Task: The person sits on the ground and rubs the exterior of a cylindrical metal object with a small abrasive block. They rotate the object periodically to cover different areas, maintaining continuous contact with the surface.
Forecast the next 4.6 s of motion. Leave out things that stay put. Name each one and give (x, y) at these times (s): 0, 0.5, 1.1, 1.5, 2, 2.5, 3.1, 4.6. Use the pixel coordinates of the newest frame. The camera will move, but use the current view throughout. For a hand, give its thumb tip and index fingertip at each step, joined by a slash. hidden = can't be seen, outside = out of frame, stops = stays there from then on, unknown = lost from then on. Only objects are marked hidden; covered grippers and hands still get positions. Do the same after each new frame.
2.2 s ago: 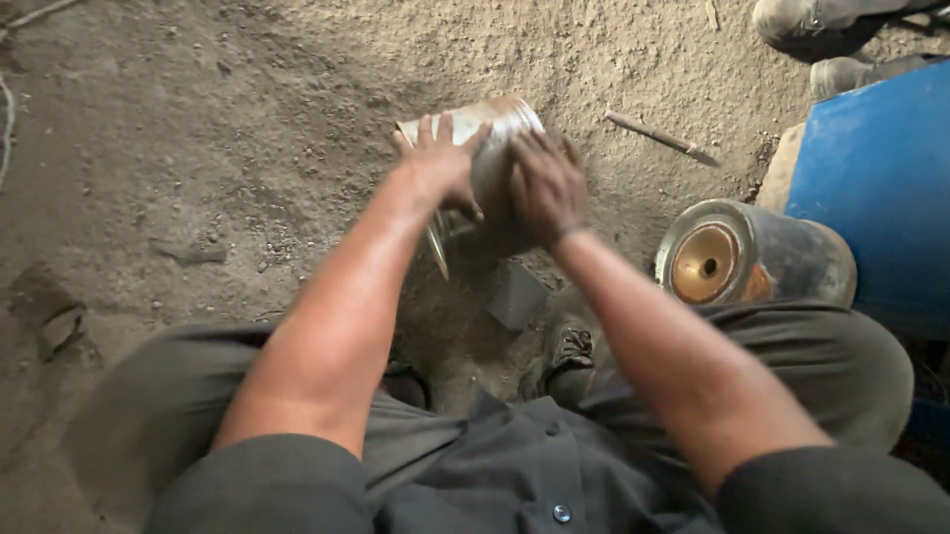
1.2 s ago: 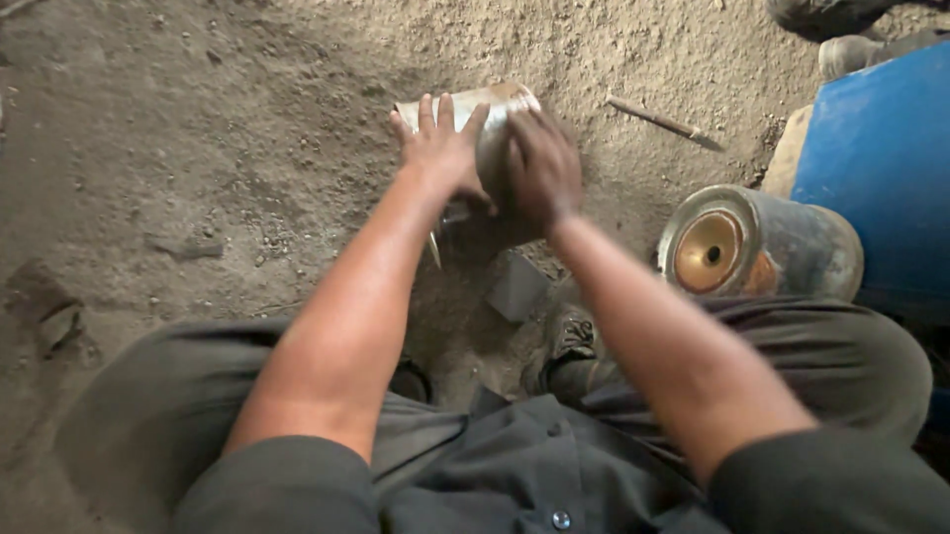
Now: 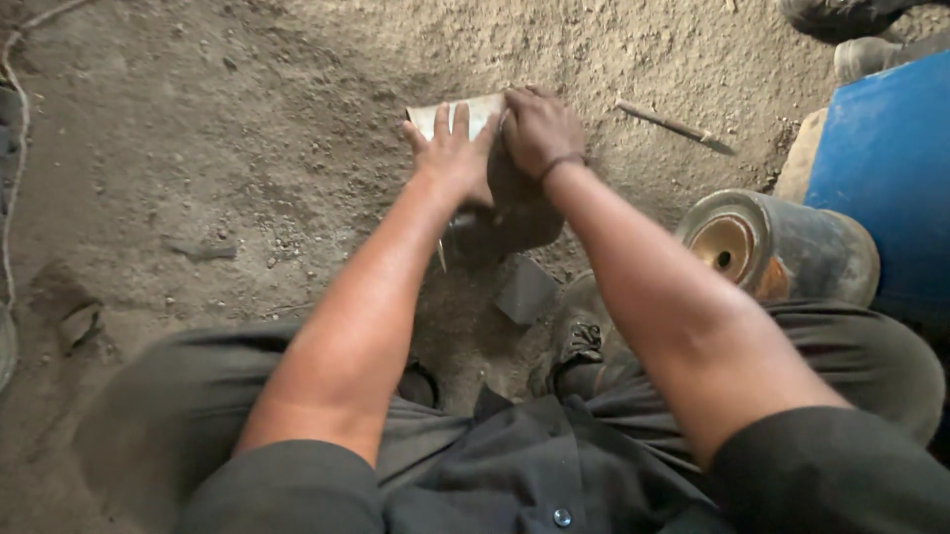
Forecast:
left hand: (493, 221)/(493, 110) (495, 219)/(498, 109) (493, 216)/(497, 108) (497, 212)/(497, 104) (497, 214)/(501, 106) (500, 221)/(506, 112) (495, 218)/(503, 114) (510, 209)/(500, 103)
right hand: (509, 113)/(510, 99) (515, 129)/(517, 110) (526, 151)/(528, 131) (540, 160)/(541, 132) (531, 122)/(532, 116) (528, 113)/(532, 118) (530, 111)/(535, 118) (537, 152)/(538, 139)

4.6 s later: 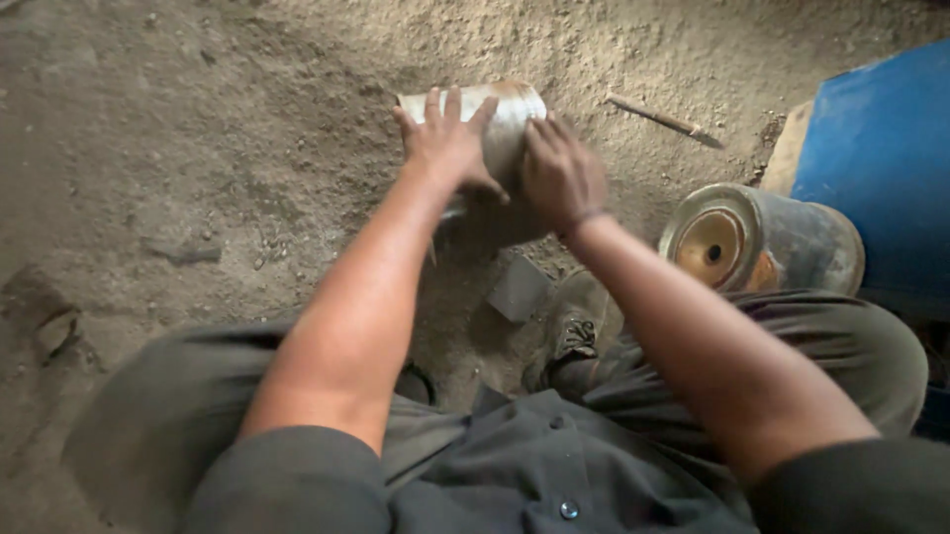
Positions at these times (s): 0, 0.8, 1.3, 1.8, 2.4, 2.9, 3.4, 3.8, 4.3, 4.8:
silver metal cylinder with rust marks: (478, 166) (477, 159) (470, 167) (470, 185) (440, 169) (434, 164) (434, 164) (434, 158) (438, 165) (442, 166)
left hand: (503, 205)/(490, 97) (490, 197)/(485, 91) (486, 187)/(465, 112) (411, 139)/(406, 150) (401, 144)/(338, 134) (428, 199)/(364, 115) (437, 203)/(364, 117) (437, 203)/(365, 116) (440, 217)/(380, 124) (444, 215)/(384, 122)
right hand: (529, 147)/(530, 133) (535, 159)/(534, 136) (501, 121)/(502, 115) (528, 159)/(527, 140) (515, 131)/(515, 117) (450, 191)/(442, 161) (476, 178)/(466, 155) (478, 185)/(461, 152) (489, 174)/(484, 141) (509, 158)/(499, 141)

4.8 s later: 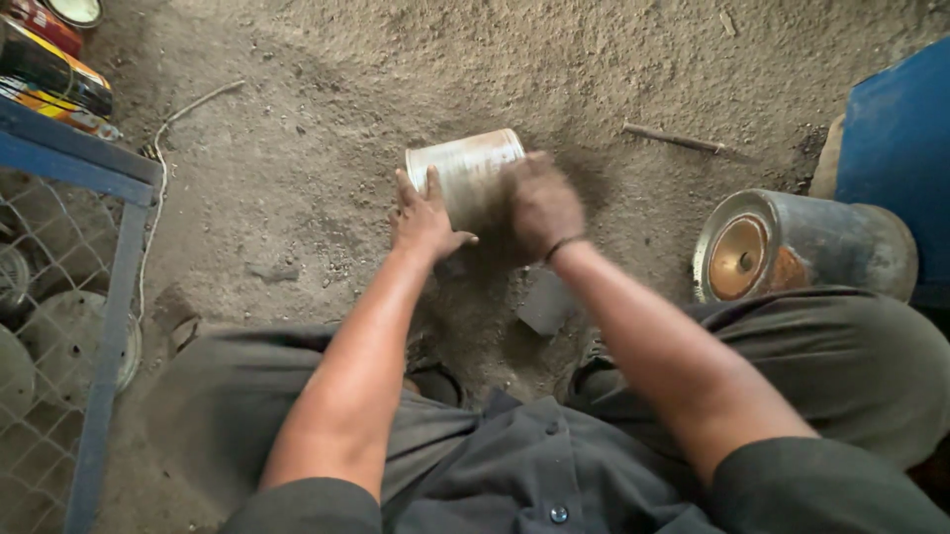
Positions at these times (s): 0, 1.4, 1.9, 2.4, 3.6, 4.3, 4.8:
left hand: (477, 239)/(425, 165) (464, 182)/(426, 154) (478, 188)/(396, 152) (442, 176)/(412, 148) (475, 229)/(404, 164) (450, 179)/(441, 212) (443, 163)/(450, 185)
right hand: (528, 183)/(520, 171) (501, 221)/(505, 180) (504, 212)/(507, 171) (509, 214)/(513, 171) (516, 226)/(516, 184) (519, 266)/(524, 220) (508, 240)/(507, 209)

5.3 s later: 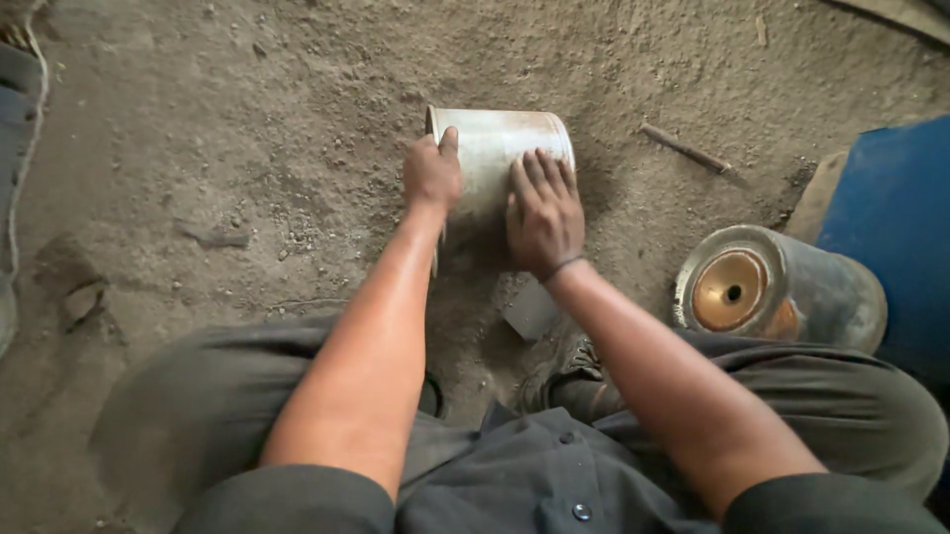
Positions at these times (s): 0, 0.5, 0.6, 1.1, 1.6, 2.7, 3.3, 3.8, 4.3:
left hand: (458, 119)/(448, 150) (460, 111)/(454, 137) (462, 103)/(456, 130) (464, 132)/(454, 152) (473, 105)/(460, 128) (437, 105)/(469, 134) (419, 115)/(443, 109) (416, 123)/(447, 117) (428, 118)/(452, 130)
right hand: (513, 194)/(517, 157) (486, 136)/(503, 104) (496, 185)/(520, 135) (495, 110)/(500, 110) (498, 202)/(504, 158) (473, 226)/(460, 179) (458, 191)/(443, 148) (441, 148)/(427, 123) (435, 139)/(426, 118)

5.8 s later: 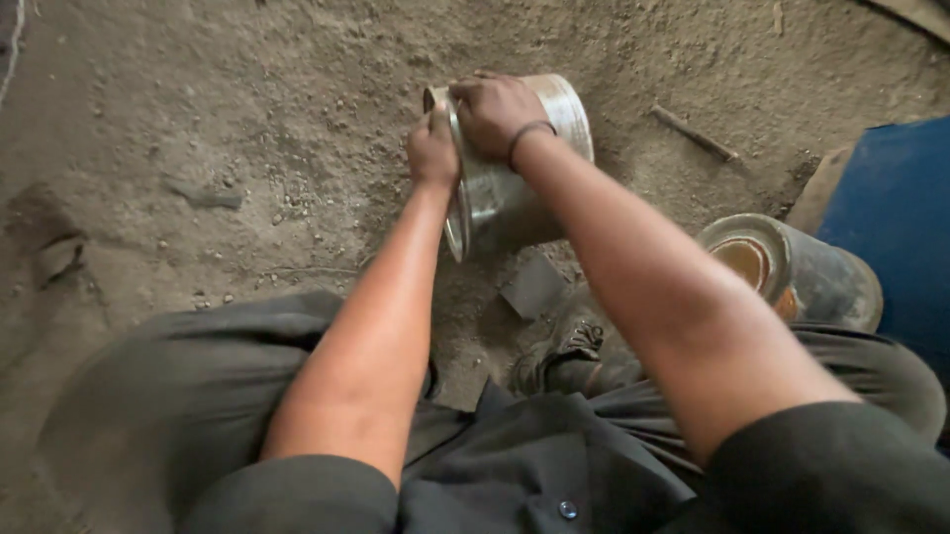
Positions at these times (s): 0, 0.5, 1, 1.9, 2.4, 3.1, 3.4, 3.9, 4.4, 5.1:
left hand: (442, 80)/(454, 92) (453, 72)/(460, 94) (455, 75)/(456, 102) (453, 71)/(452, 97) (454, 92)/(460, 110) (457, 82)/(464, 100) (455, 60)/(462, 83) (445, 54)/(468, 79) (443, 61)/(460, 74) (433, 49)/(462, 64)
right hand: (452, 99)/(450, 86) (477, 114)/(478, 91) (500, 208)/(511, 162) (503, 224)/(503, 181) (473, 112)/(470, 99) (473, 114)/(472, 88) (493, 226)/(481, 178) (493, 196)/(473, 144) (452, 105)/(446, 84) (491, 209)/(468, 180)

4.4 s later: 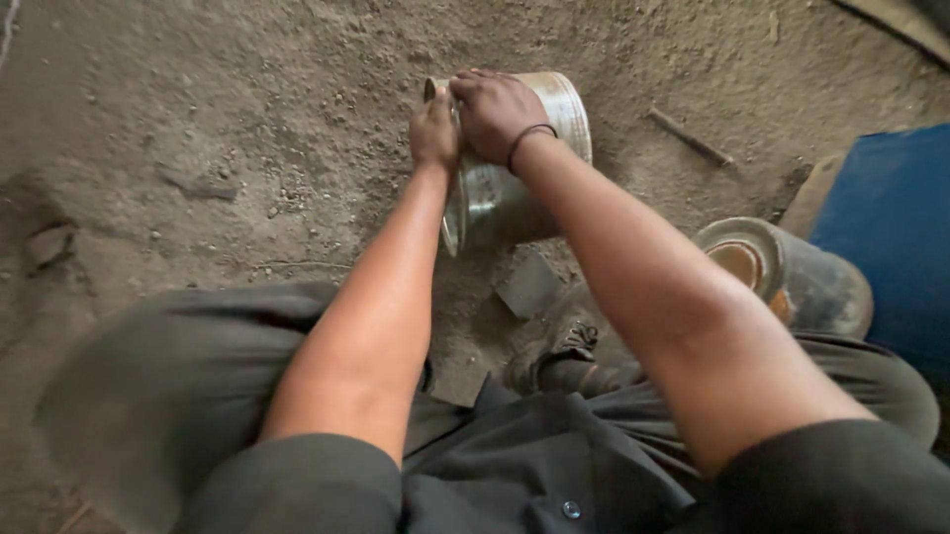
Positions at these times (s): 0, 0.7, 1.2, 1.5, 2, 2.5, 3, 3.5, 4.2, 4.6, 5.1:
left hand: (443, 57)/(460, 71) (433, 45)/(462, 61) (436, 52)/(450, 57) (433, 55)/(456, 66) (458, 64)/(459, 95) (444, 63)/(448, 94) (441, 69)/(445, 101) (437, 68)/(443, 94) (435, 71)/(441, 95) stops
right hand: (452, 102)/(446, 81) (489, 206)/(466, 177) (452, 104)/(436, 88) (435, 82)/(432, 71) (509, 168)/(512, 131) (482, 155)/(480, 127) (488, 150)/(490, 137) (481, 130)/(476, 109) (543, 85)/(545, 65) (513, 121)/(510, 111) (502, 125)/(501, 106)

